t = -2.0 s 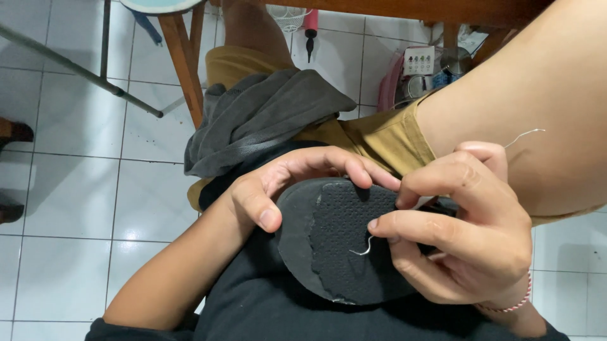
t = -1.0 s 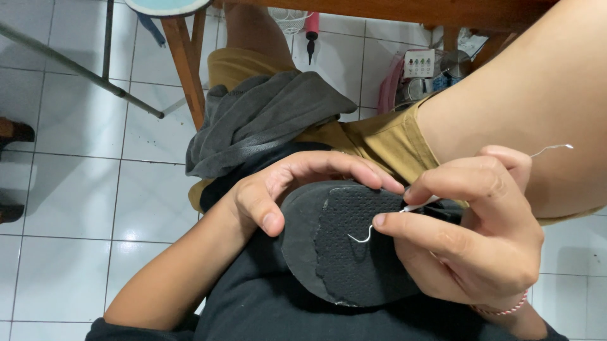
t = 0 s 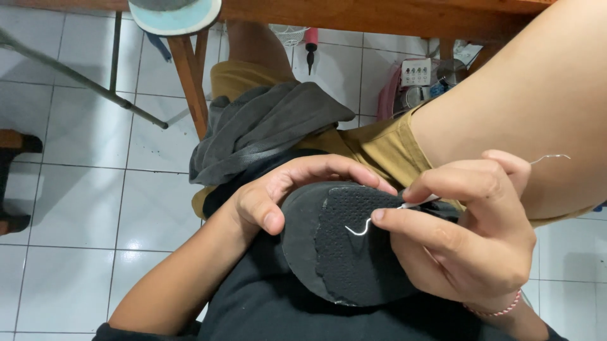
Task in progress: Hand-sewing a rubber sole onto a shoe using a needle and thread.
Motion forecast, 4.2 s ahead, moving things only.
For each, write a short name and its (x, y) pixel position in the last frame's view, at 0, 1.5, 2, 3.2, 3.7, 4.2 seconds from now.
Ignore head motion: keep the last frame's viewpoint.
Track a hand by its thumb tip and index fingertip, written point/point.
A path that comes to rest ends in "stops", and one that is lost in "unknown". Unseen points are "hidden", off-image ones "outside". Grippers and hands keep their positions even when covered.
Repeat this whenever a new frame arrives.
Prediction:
black rubber-soled sandal: (355, 244) (381, 272) (363, 260) (445, 236) (440, 262) (469, 275)
double-ended metal hook tool: (446, 192) (514, 211) (603, 256) hidden outside outside
left hand: (278, 224)/(373, 186) (352, 340)/(410, 206) (359, 310)/(355, 181) (419, 136)/(466, 167) (509, 151)/(518, 219) (583, 161)/(567, 263)
right hand: (403, 196)/(377, 215) (463, 225)/(459, 218) (560, 288)/(539, 272) unknown

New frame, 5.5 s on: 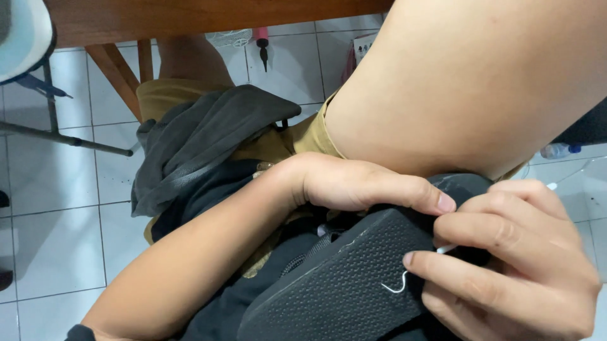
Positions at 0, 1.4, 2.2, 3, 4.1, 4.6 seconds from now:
double-ended metal hook tool: (484, 225) (499, 227) (495, 224) (499, 233) (498, 227) (495, 226)
left hand: (451, 199)/(462, 230) (449, 202)/(453, 238) (445, 202)/(451, 242) (447, 202)/(453, 238) (444, 203)/(444, 244) (442, 204)/(450, 242)
right hand: (425, 266)/(414, 258) (431, 269)/(418, 256) (430, 275)/(415, 258) (426, 281)/(414, 255) (424, 276)/(414, 256) (424, 274)/(417, 259)

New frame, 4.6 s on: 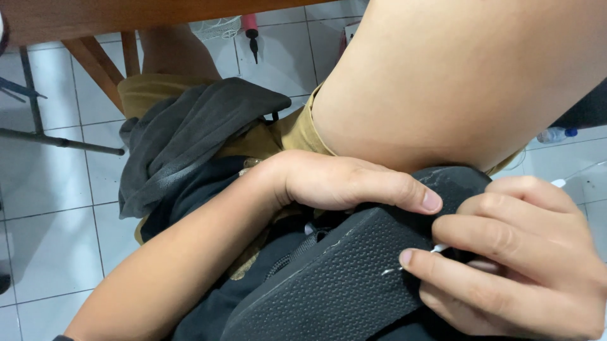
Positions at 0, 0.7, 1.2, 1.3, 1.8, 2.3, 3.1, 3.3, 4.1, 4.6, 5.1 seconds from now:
double-ended metal hook tool: (491, 220) (500, 226) (500, 222) (495, 215) (490, 221) (488, 237) (479, 228) (479, 228) (479, 230) (480, 227) (477, 223)
right hand: (417, 272)/(411, 256) (425, 270)/(408, 252) (430, 271)/(414, 252) (430, 269)/(414, 249) (426, 270)/(409, 263) (440, 288)/(406, 301) (423, 270)/(401, 280) (422, 276)/(403, 279) (432, 263)/(398, 282) (431, 271)/(402, 282) (411, 281)/(401, 277)

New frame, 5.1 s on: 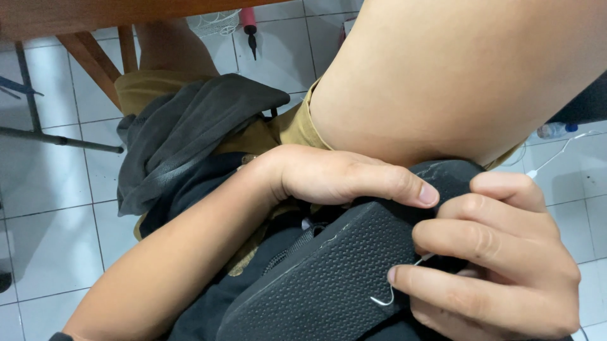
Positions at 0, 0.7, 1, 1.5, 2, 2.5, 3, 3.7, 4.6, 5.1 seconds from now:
double-ended metal hook tool: (476, 219) (469, 210) (469, 208) (467, 205) (469, 204) (468, 204) (467, 204) (466, 201) (468, 197) (469, 195)
left hand: (431, 193)/(440, 229) (430, 194)/(433, 236) (432, 191)/(428, 236) (431, 188)/(442, 232) (430, 188)/(444, 233) (429, 189)/(436, 234) (431, 187)/(437, 233) (428, 189)/(450, 231) (432, 181)/(449, 223) (430, 181)/(451, 224)
right hand: (410, 278)/(399, 274) (412, 253)/(399, 262) (418, 244)/(398, 257) (417, 239)/(399, 253) (417, 239)/(400, 253) (420, 240)/(399, 255) (417, 239)/(399, 253) (415, 240)/(398, 251) (417, 243)/(399, 247) (415, 243)/(400, 246)

